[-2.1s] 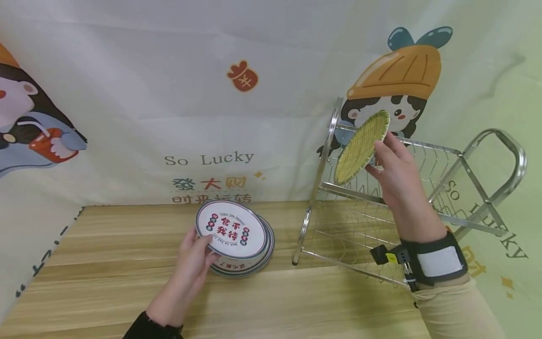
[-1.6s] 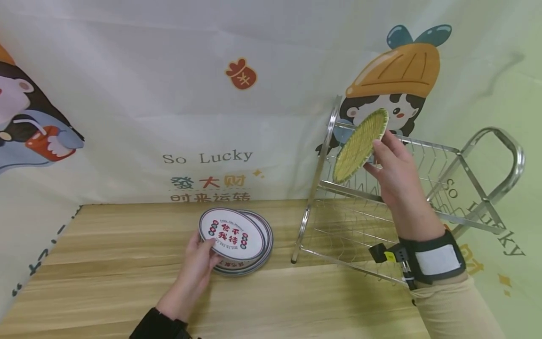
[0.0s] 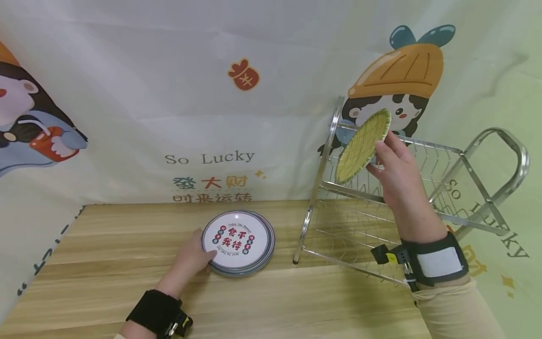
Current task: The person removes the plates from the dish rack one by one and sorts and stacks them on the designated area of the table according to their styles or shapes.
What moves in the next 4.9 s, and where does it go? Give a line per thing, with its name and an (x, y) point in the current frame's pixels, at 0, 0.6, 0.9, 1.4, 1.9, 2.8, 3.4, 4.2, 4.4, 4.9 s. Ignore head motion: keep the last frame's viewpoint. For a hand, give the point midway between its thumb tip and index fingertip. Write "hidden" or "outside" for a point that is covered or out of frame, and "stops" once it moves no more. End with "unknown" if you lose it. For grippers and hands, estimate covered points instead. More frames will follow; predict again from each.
yellow-green woven plate: (363, 145) (363, 145) (363, 145) (362, 145) (362, 145) (363, 145) (363, 146) (387, 140) (398, 136) (390, 139)
left hand: (206, 234) (205, 235) (205, 225) (257, 218) (294, 222) (298, 225) stops
right hand: (363, 133) (364, 133) (364, 133) (363, 133) (363, 134) (358, 135) (358, 135) (389, 137) (404, 139) (406, 146)

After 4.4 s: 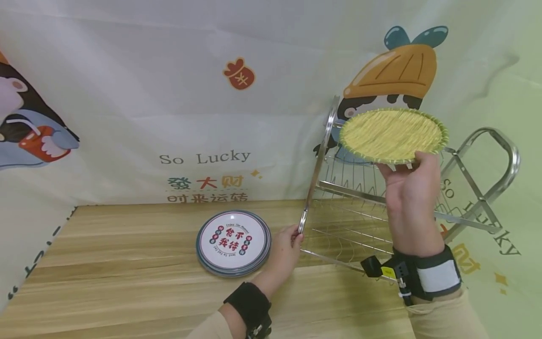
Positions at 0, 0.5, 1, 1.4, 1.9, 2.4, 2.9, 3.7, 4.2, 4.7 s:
yellow-green woven plate: (393, 136) (385, 139) (378, 141) (341, 153) (291, 189) (283, 197) (267, 193) (209, 211) (182, 232) hidden
left hand: (295, 227) (294, 227) (294, 226) (279, 201) (239, 173) (235, 185) (221, 187) (173, 204) (150, 229) unknown
right hand: (398, 139) (401, 146) (395, 148) (364, 157) (325, 179) (314, 185) (329, 175) (328, 186) stops

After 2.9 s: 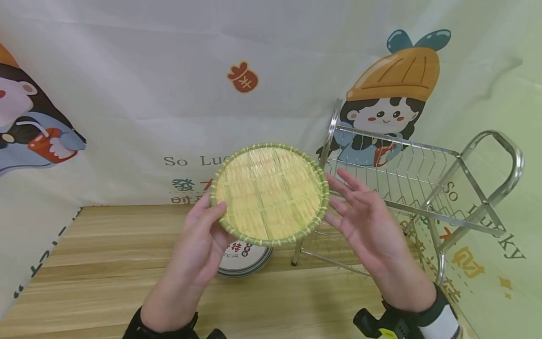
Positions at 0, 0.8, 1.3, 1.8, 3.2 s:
yellow-green woven plate: (269, 194) (212, 212) (186, 233) hidden (152, 264)
left hand: (225, 188) (177, 205) (154, 229) unknown
right hand: (331, 177) (331, 188) stops

